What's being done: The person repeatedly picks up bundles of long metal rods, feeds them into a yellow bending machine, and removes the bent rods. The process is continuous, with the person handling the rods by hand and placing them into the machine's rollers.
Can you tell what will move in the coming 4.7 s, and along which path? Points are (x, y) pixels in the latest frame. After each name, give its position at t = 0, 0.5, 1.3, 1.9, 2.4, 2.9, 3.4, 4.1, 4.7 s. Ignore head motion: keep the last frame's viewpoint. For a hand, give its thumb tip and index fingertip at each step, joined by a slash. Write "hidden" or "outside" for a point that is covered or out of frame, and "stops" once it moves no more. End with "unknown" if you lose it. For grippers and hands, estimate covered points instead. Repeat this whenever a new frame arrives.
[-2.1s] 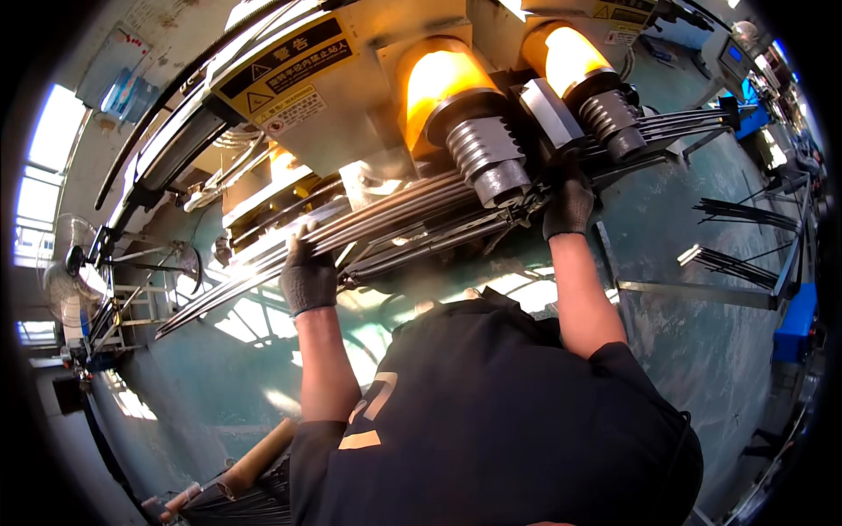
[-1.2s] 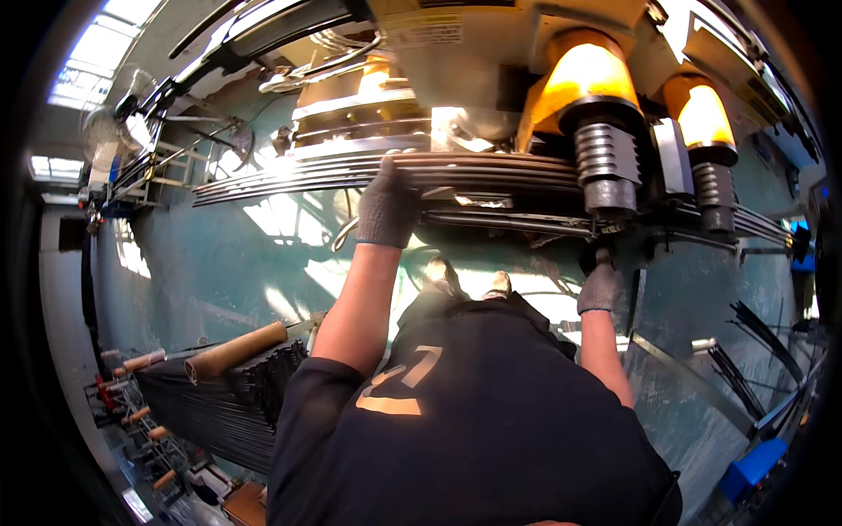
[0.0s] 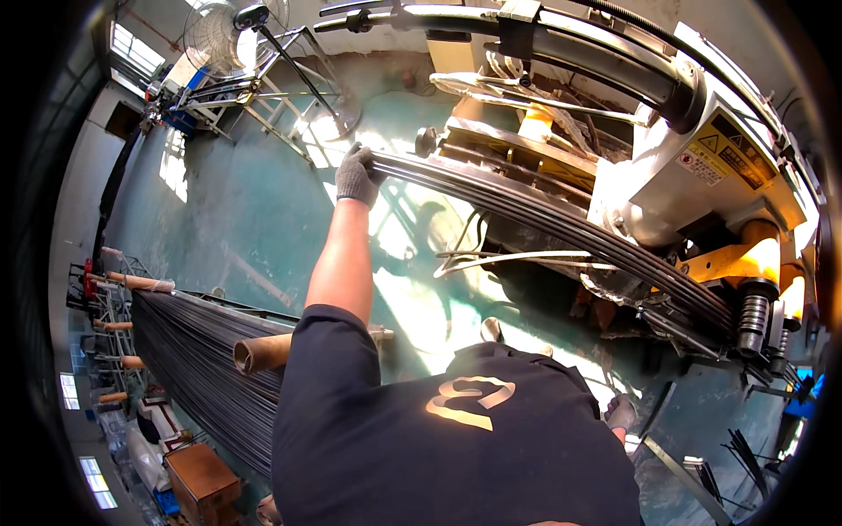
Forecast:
bundle of long black metal rods: (592, 237) (599, 244) (591, 241) (643, 273) (682, 305) (682, 305) (682, 305) (712, 304) (728, 295)
left hand: (366, 154)/(367, 148) (369, 155)/(372, 150) (364, 154)/(371, 147) (359, 156)/(368, 148) (378, 215)/(399, 216) (544, 266)/(553, 265) (570, 294)/(575, 296) (580, 223)/(599, 213) (811, 179)/(795, 149)
right hand: (623, 395)/(618, 399) (621, 399)/(616, 403) (622, 395)/(618, 401) (612, 389)/(610, 392) (613, 391)/(613, 388) (656, 369)/(658, 365) (655, 401)/(650, 403) (760, 355)/(755, 343) (739, 317)/(741, 307)

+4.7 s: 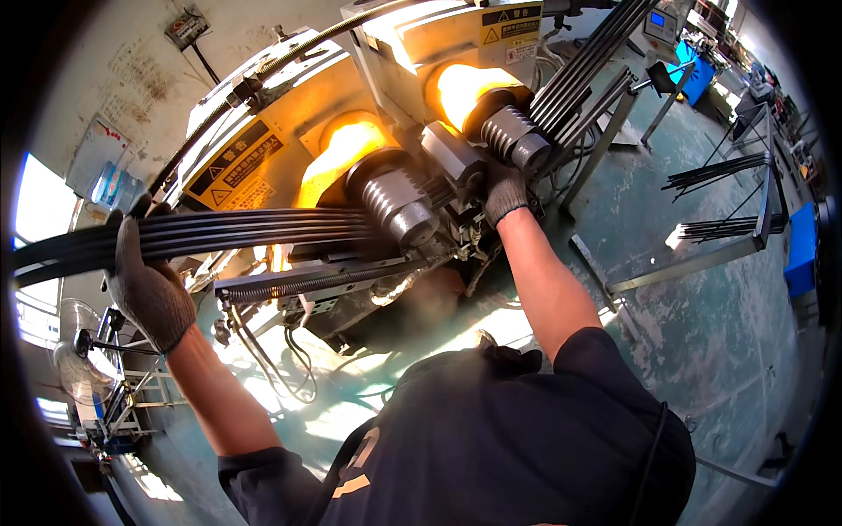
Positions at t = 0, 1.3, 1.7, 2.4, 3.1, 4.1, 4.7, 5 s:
bundle of long black metal rods: (362, 226) (438, 196) (436, 196) (441, 202) (445, 203) (546, 245) (762, 267) (745, 213)
left hand: (127, 222)/(136, 203) (302, 28)/(280, 19) (303, 30)/(282, 24) (258, 25)/(255, 25) (245, 60)/(234, 48) (185, 299)/(157, 198) (603, 329)/(607, 320) (630, 300)/(625, 292)
right hand: (465, 176)/(457, 169) (479, 153)/(482, 155) (471, 154)/(471, 155) (462, 176)/(459, 178) (463, 180)/(458, 181) (528, 216)/(520, 219) (763, 246)/(762, 249) (752, 211)/(755, 207)

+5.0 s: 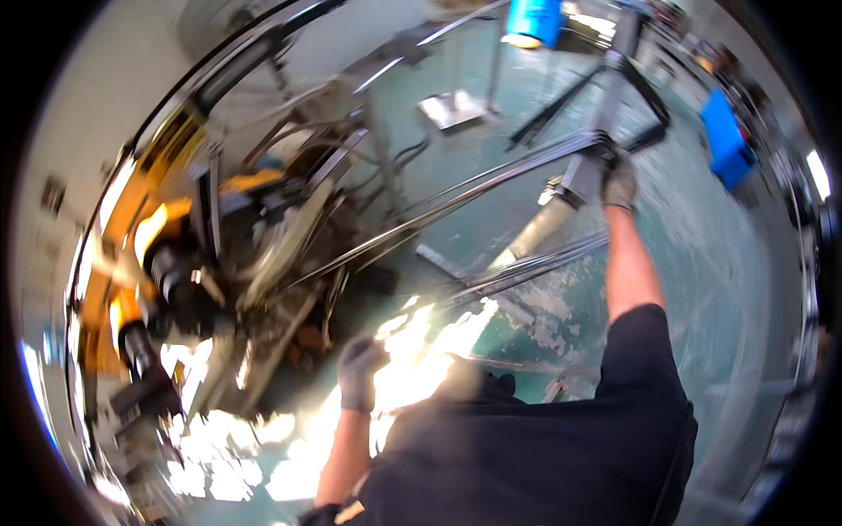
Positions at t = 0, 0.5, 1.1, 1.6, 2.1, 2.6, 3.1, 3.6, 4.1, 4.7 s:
bundle of long black metal rods: hidden hidden hidden hidden hidden hidden hidden outside outside (225, 515)
left hand: (376, 355)/(376, 344) (364, 426)/(360, 420) outside outside outside outside outside outside outside outside
right hand: (606, 160)/(611, 152) (387, 282)/(381, 267) (279, 492)/(272, 481) outside outside outside outside outside (310, 522)/(311, 521) (269, 430)/(267, 429)

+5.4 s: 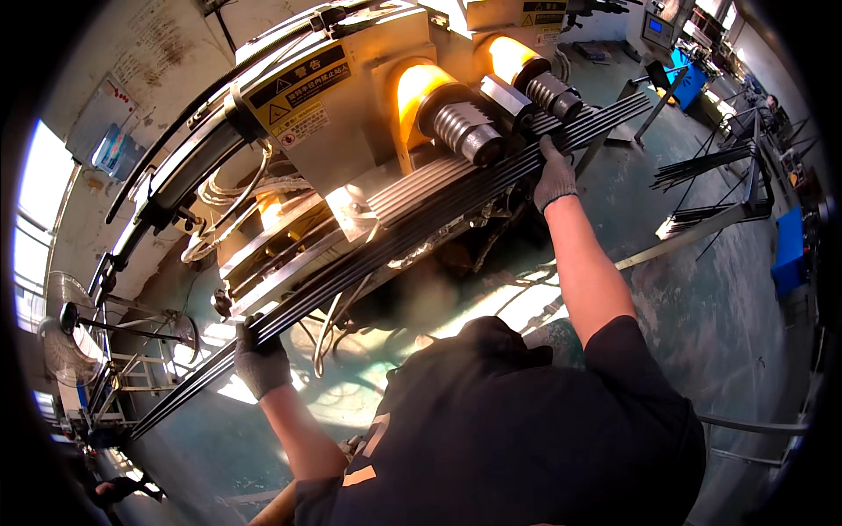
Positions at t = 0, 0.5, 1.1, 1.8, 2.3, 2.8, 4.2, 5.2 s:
bundle of long black metal rods: (428, 217) (428, 171) (443, 149) (420, 174) (323, 225) (274, 280) (285, 252) (285, 252)
left hand: (238, 327)/(247, 318) (308, 248)/(314, 241) (285, 260)/(292, 250) (295, 252)/(298, 247) (277, 275)/(285, 259) (171, 379)/(181, 366) (345, 317)/(350, 313) (388, 413)/(391, 412)
right hand: (549, 137)/(543, 138) (520, 128)/(509, 134) (522, 139)/(512, 138) (541, 192)/(535, 186) (527, 221)/(520, 227) (520, 292)/(522, 304) (488, 232)/(493, 240) (501, 296)/(503, 291)

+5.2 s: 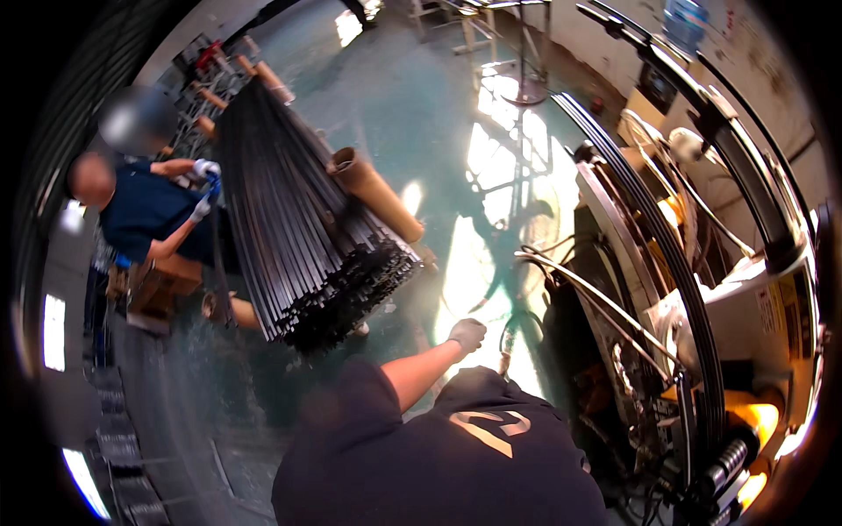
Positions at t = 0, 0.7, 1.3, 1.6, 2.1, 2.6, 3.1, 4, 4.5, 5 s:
bundle of long black metal rods: (684, 276) (684, 276) (717, 483) (730, 475) (726, 475) (719, 474) (712, 485) (704, 472) (709, 469) (691, 479)
left hand: (481, 336)/(480, 337) (637, 250)/(644, 263) unknown
right hand: (568, 452)/(570, 453) (649, 480)/(646, 478) (695, 493)/(704, 487) (713, 488)/(709, 484) (716, 482)/(716, 477) (718, 475)/(724, 465) (715, 493)/(718, 488) (707, 476)/(709, 470) (707, 467)/(706, 466) (703, 468)/(704, 464)

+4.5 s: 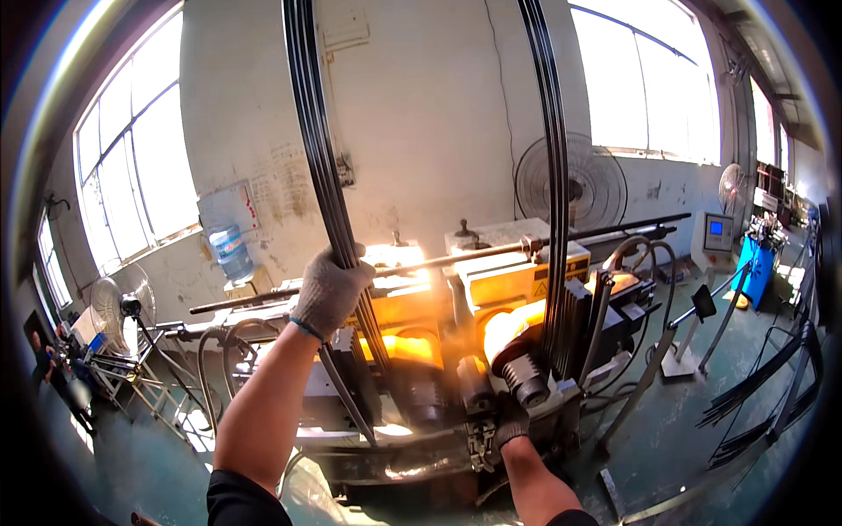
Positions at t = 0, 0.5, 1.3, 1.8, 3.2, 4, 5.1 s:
bundle of long black metal rods: (460, 412) (463, 429) hidden hidden hidden hidden hidden
bundle of long black metal rods: hidden hidden hidden hidden hidden outside (392, 452)
left hand: (370, 268)/(363, 258) (355, 263)/(353, 252) outside outside unknown

